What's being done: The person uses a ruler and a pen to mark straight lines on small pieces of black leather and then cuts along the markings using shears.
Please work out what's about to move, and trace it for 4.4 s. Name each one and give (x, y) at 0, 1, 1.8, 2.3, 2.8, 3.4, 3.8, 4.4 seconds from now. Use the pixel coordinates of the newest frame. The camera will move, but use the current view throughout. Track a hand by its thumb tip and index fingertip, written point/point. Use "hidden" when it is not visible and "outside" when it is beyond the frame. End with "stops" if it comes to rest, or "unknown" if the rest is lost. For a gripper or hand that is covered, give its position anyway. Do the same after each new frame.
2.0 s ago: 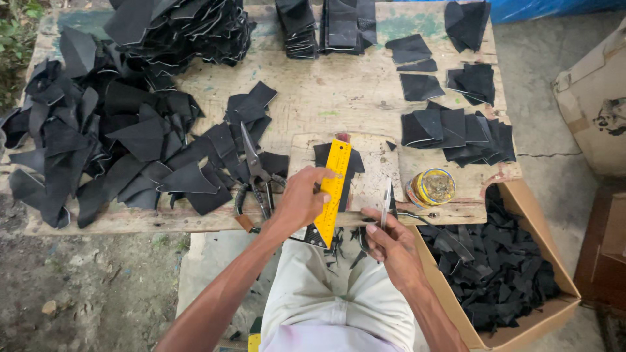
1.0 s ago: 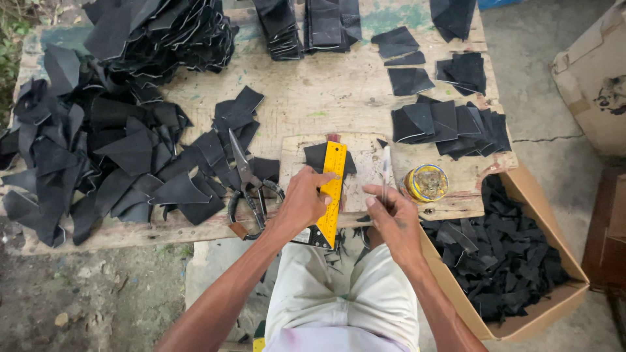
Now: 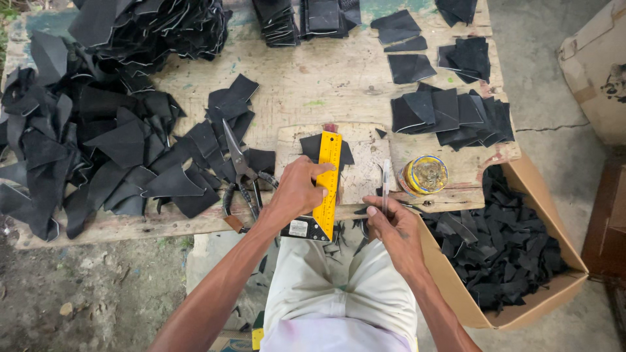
clear white pen: (384, 190) (392, 185) (379, 170) (377, 168) (370, 169) (367, 191) stops
right hand: (371, 211)/(365, 202) (375, 169)/(363, 161) (364, 158)/(360, 154) (361, 157)/(358, 152) (355, 159)/(354, 154) (354, 179)/(352, 174) stops

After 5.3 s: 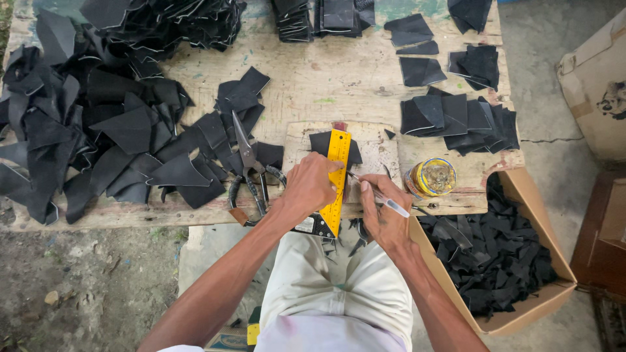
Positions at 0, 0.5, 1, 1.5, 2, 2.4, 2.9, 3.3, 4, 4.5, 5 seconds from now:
yellow try-square ruler with black handle: (335, 187) (335, 186) (335, 184) (335, 185) (336, 184) (336, 185) (335, 185) (285, 185) (263, 241) (269, 243) (266, 236)
clear white pen: (379, 197) (379, 197) (379, 210) (381, 217) (392, 216) (382, 196) (391, 216) (400, 240) (340, 129) (319, 123) (375, 172)
small irregular black leather piece: (352, 157) (352, 157) (352, 157) (352, 157) (352, 157) (352, 157) (352, 157) (352, 157) (313, 169) (307, 172) (322, 158)
left hand: (331, 191)/(339, 165) (330, 192)/(340, 164) (329, 192)/(342, 166) (328, 191)/(341, 164) (327, 189)/(341, 163) (328, 189)/(340, 163) (327, 188)/(339, 164) (283, 194)/(287, 164) (263, 245)/(261, 216) (270, 245)/(267, 217) (265, 242)/(262, 213)
right hand: (365, 183)/(363, 179) (364, 185)/(362, 179) (362, 196)/(359, 191) (363, 205)/(359, 202) (369, 205)/(364, 204) (367, 186)/(367, 181) (368, 206)/(364, 211) (387, 236)/(382, 253) (345, 148)/(341, 127) (335, 148)/(328, 125) (349, 177)/(358, 169)

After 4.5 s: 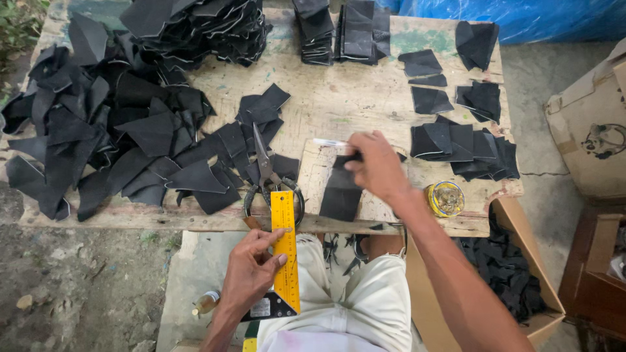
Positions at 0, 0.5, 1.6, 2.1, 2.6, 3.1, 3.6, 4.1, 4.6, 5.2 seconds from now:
yellow try-square ruler with black handle: (285, 254) (282, 247) (306, 216) (355, 199) (358, 200) stops
clear white pen: (342, 145) (390, 195) (390, 206) (400, 242) (387, 235) (385, 235) (384, 235) (416, 245) (434, 245) (421, 229)
small irregular black leather piece: (342, 188) (349, 177) (355, 185) (360, 161) stops
left hand: (285, 257)/(284, 229) (281, 253)/(280, 225) (303, 222)/(306, 194) (352, 200)/(359, 178) (357, 204)/(364, 183) stops
right hand: (355, 169)/(351, 148) (366, 198)/(373, 191) (374, 214)/(372, 223) (383, 251)/(378, 250) (376, 243)/(375, 227) (373, 244)/(375, 225) (371, 244)/(374, 224) (404, 240)/(389, 236) (417, 233)/(413, 221) (410, 219)/(405, 204)

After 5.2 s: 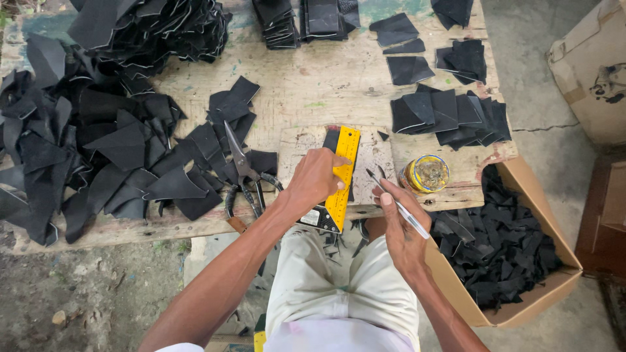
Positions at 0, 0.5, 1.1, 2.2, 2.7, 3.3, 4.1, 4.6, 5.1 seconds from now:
yellow try-square ruler with black handle: (340, 180) (340, 181) (340, 180) (339, 180) (340, 180) (340, 181) (340, 181) (340, 181) (190, 153)
clear white pen: (399, 205) (390, 181) (381, 165) (382, 193) (386, 199) (383, 206) (385, 216) (405, 213) (374, 176)
left hand: (340, 185)/(344, 162) (339, 186)/(344, 163) (339, 185)/(344, 162) (337, 185)/(344, 162) (337, 185)/(345, 163) (334, 185)/(345, 163) (336, 191)/(343, 172) (337, 188)/(346, 166) (190, 159)/(184, 135)
right hand: (386, 196)/(381, 181) (378, 170)/(375, 156) (372, 157)/(371, 146) (372, 182)/(367, 177) (374, 188)/(368, 184) (372, 194)/(368, 190) (370, 202)/(366, 199) (388, 205)/(377, 213) (378, 207)/(382, 171)

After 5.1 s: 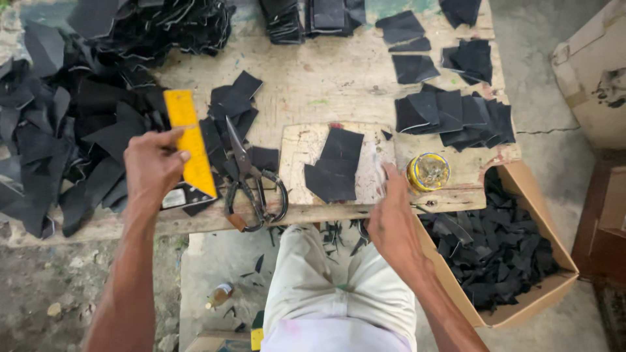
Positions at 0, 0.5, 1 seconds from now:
yellow try-square ruler with black handle: (191, 147) (176, 157) (176, 157)
clear white pen: (379, 176) (366, 170) (366, 170)
left hand: (190, 153)/(185, 128) (215, 193)/(208, 178) (236, 211)/(226, 192)
right hand: (381, 207)/(387, 171) (344, 212)/(338, 196) (250, 211)/(254, 179)

